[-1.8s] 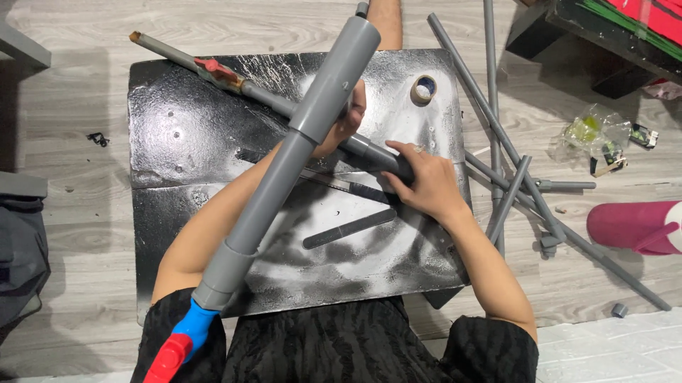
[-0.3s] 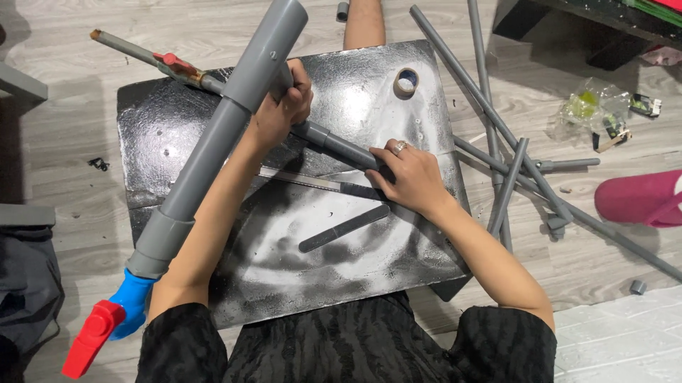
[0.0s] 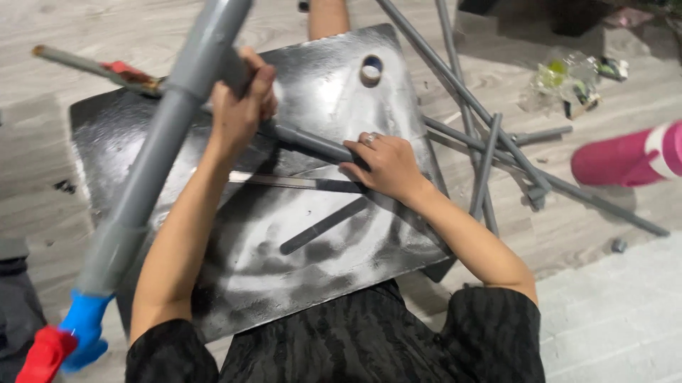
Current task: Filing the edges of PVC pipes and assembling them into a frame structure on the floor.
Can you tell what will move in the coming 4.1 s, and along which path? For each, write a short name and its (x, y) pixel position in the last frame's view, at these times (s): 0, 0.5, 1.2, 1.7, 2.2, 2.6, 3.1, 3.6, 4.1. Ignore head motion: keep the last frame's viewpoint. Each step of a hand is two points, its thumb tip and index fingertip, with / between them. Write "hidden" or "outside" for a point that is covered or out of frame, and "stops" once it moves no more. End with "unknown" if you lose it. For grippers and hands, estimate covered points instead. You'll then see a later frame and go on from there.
grey PVC assembly with red and blue valves: (229, 77) (218, 82) (217, 96) (204, 95) (202, 98) (208, 96) (187, 88) (133, 73) (150, 70)
short grey PVC coupler: hidden hidden hidden hidden hidden (515, 195) (524, 162) (343, 145) (337, 145)
left hand: (272, 71)/(264, 78) (263, 90)/(257, 100) (259, 96)/(248, 108) (247, 96)/(238, 107) (245, 95)/(235, 106) (251, 98)/(243, 104) (241, 80)/(241, 101) (188, 64)/(191, 89) (199, 64)/(202, 92)
right hand: (343, 164)/(348, 143) (352, 309)/(321, 340) (352, 324)/(342, 337) (520, 145)/(511, 135) (507, 212)/(540, 203) (499, 190)/(521, 197) (505, 162)/(523, 152) (338, 165)/(333, 132) (326, 161)/(328, 134)

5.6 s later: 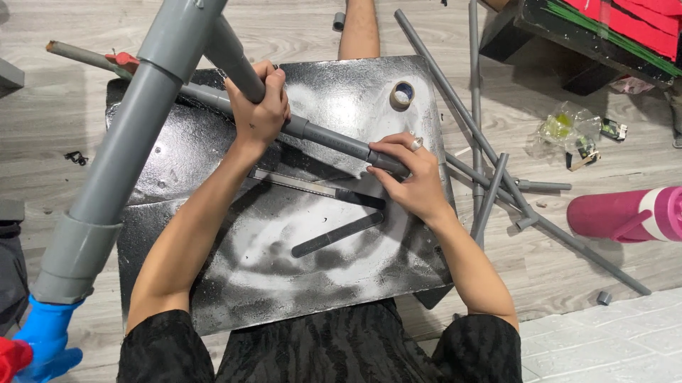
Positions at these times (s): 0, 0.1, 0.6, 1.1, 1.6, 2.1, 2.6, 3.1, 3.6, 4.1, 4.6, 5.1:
grey PVC assembly with red and blue valves: (240, 72) (240, 72) (256, 70) (276, 86) (276, 104) (273, 82) (290, 98) (276, 101) (265, 105) (257, 104) (267, 103) (273, 103)
short grey PVC coupler: (390, 163) (390, 163) (401, 154) (404, 140) (388, 148) (391, 142) (385, 154) (508, 203) (507, 264) (497, 267) stops
short grey PVC pipe with tee end: (489, 200) (489, 200) (489, 200) (489, 200) (489, 200) (489, 200) (489, 200) (489, 200) (489, 200) (498, 203) (549, 200) (483, 190)
left hand: (282, 72)/(279, 97) (282, 71)/(279, 98) (293, 81)/(291, 100) (315, 103)/(298, 128) (324, 112)/(326, 116) (294, 88)/(303, 89) (304, 107)/(302, 128) (254, 106)/(286, 99) (242, 106)/(269, 90) (231, 107)/(264, 91) (245, 103)/(273, 88) (252, 98)/(280, 87)
right hand: (370, 172)/(370, 148) (371, 170)/(369, 148) (380, 162)/(384, 136) (382, 146)/(393, 123) (375, 155)/(391, 130) (384, 160)/(402, 128) (386, 167)/(392, 143) (509, 210)/(514, 195) (505, 261)/(517, 259) (475, 232)/(481, 232) (526, 210)/(537, 193) (468, 212)/(481, 207)

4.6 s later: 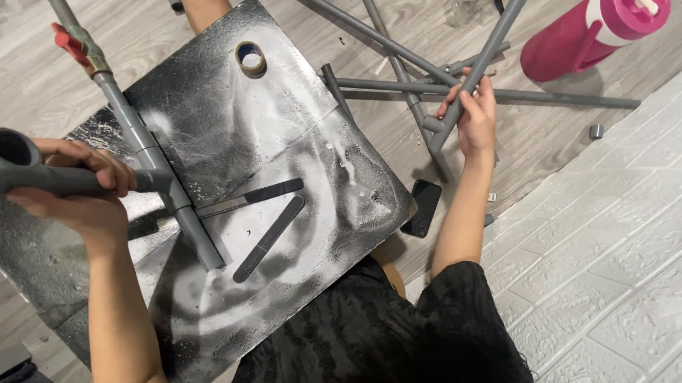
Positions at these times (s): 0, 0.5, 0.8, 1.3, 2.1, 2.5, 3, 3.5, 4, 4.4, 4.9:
grey PVC assembly with red and blue valves: (69, 181) (73, 178) (65, 181) (46, 189) (43, 190) (48, 184) outside outside hidden hidden (467, 83)
short grey PVC pipe with tee end: (476, 72) (421, 93) (428, 107) (472, 82) (444, 132) stops
long T-shaped PVC pipe with bulky fitting: (403, 79) (403, 79) (403, 79) (403, 79) (412, 107) (414, 106) (392, 109) (397, 84) stops
left hand: (16, 209)/(80, 154) (14, 203)/(85, 149) (8, 206)/(70, 153) (9, 195)/(57, 168) (7, 202)/(59, 173) (6, 205)/(58, 164) outside outside (92, 236)/(66, 146) (98, 193)/(95, 153) (141, 199)/(139, 179)
right hand: (462, 95)/(467, 68) (419, 124)/(428, 112) (368, 145)/(374, 133) (423, 116)/(427, 112) (421, 131)/(428, 124) (422, 132)/(431, 123) (399, 141)/(409, 126) (274, 102)/(261, 98) (186, 201)/(157, 181) (332, 85)/(331, 56) (487, 71)/(509, 59)

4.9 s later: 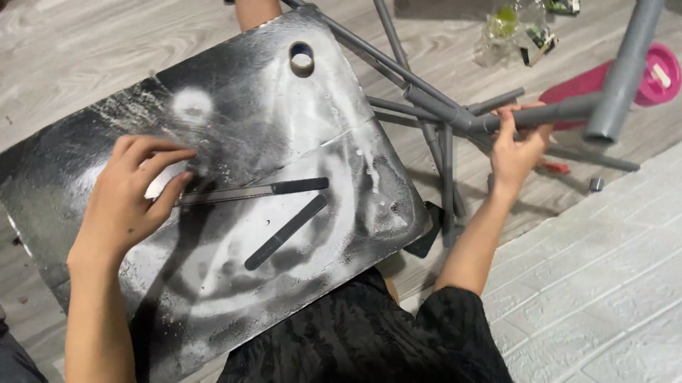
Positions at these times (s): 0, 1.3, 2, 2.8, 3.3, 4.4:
grey PVC assembly with red and blue valves: hidden (522, 66) (353, 127) stops
long T-shaped PVC pipe with bulky fitting: (425, 122) (425, 122) (425, 122) (432, 107) (481, 101) (303, 10)
left hand: (189, 174)/(191, 155) (192, 187)/(197, 173) (198, 187)/(202, 175) (203, 187)/(206, 173) (206, 189)/(210, 175) (185, 176)/(114, 156)
right hand: (504, 114)/(525, 106) (480, 99)/(490, 92) (448, 141)/(470, 136) (434, 130)/(457, 117) (491, 106)/(501, 103) (349, 13)/(346, 3)

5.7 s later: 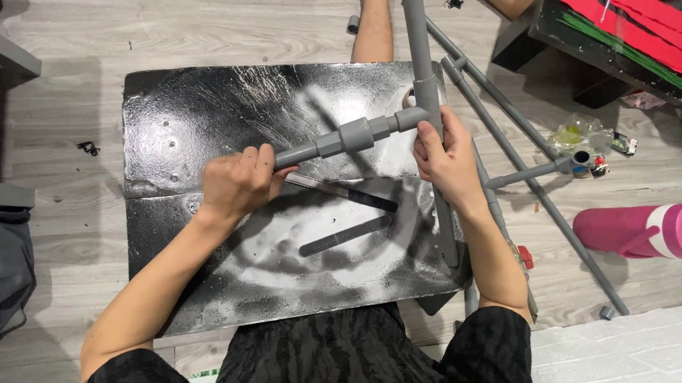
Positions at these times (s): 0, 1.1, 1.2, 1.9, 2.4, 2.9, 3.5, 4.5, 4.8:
long T-shaped PVC pipe with bulky fitting: (421, 114) (393, 69) (392, 69) (392, 77) (386, 77) (364, 128) (352, 113) (392, 86) (392, 84)
left hand: (292, 164)/(262, 164) (263, 134)/(250, 136) (268, 135)/(250, 136) (270, 139)/(247, 135) (265, 138)/(244, 137) (252, 146)/(233, 136) (272, 141)/(247, 121) (334, 81)/(309, 93) (322, 100)/(318, 74)
right hand: (426, 117)/(420, 125) (413, 137)/(423, 173) (410, 139)/(419, 174) (424, 144)/(421, 174) (412, 158)/(412, 179) (390, 199)/(396, 216) (389, 185)/(393, 207) (362, 56)/(380, 59) (374, 53)/(384, 53)

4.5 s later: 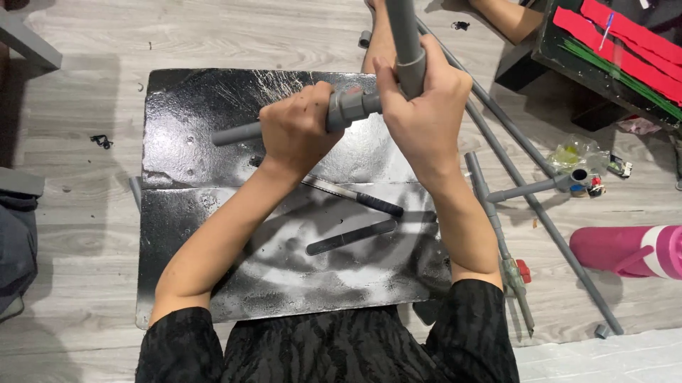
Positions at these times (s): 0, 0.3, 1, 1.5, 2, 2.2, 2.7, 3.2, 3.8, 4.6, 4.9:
long T-shaped PVC pipe with bulky fitting: (403, 94) (403, 92) (398, 130) (413, 126) (409, 94) (415, 67) (441, 22) (392, 12) (365, 17) (302, 92) (303, 97)
left hand: (349, 86)/(326, 96) (336, 104)/(334, 79) (359, 160)/(358, 134) (348, 151)/(344, 138) (358, 149)/(348, 108) (353, 115)/(339, 64) (331, 67)/(316, 47) (332, 72)/(327, 51) (279, 83)/(290, 84) (256, 161)/(253, 137) (257, 161)/(255, 138)
right hand: (380, 62)/(397, 65) (390, 61)/(400, 61) (364, 110)/(373, 121) (384, 96)/(399, 108) (378, 67)/(399, 75) (397, 50)/(410, 28) (452, 4)/outside (434, 15)/outside (416, 72)/(432, 37) (365, 151)/(354, 123) (362, 153)/(353, 125)

